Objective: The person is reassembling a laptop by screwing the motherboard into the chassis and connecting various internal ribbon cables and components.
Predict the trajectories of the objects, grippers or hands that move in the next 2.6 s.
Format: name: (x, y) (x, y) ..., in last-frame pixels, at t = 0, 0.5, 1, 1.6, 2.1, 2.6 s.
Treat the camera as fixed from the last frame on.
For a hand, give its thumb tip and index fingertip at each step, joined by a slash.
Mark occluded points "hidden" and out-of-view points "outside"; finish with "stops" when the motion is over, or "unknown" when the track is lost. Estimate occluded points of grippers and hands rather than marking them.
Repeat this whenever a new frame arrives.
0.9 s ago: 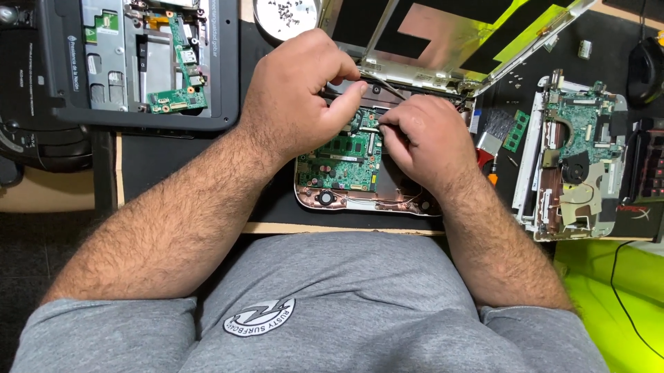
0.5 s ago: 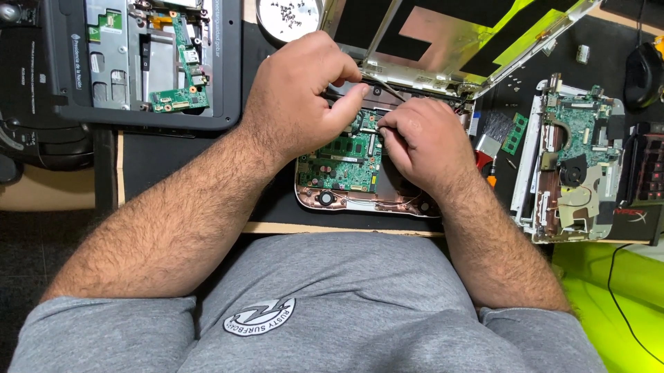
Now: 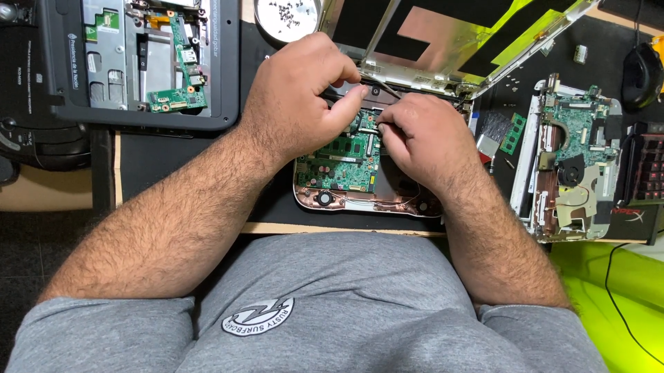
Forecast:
grey display cable with blue tape: (381, 86) (380, 85) (389, 91) (387, 88) (393, 88) (400, 70)
thin black wire: (373, 125) (373, 123) (417, 139) (397, 125) stops
left hand: (361, 88)/(352, 85) (363, 90)/(354, 87) (373, 120)/(372, 99) (369, 169)/(385, 133) (371, 141)/(379, 103) (328, 92)/(340, 82)
right hand: (383, 131)/(383, 124) (384, 129)/(386, 124) (473, 115)/(466, 110) (407, 158)/(407, 126) (398, 161)/(425, 106) (419, 110)/(439, 75)

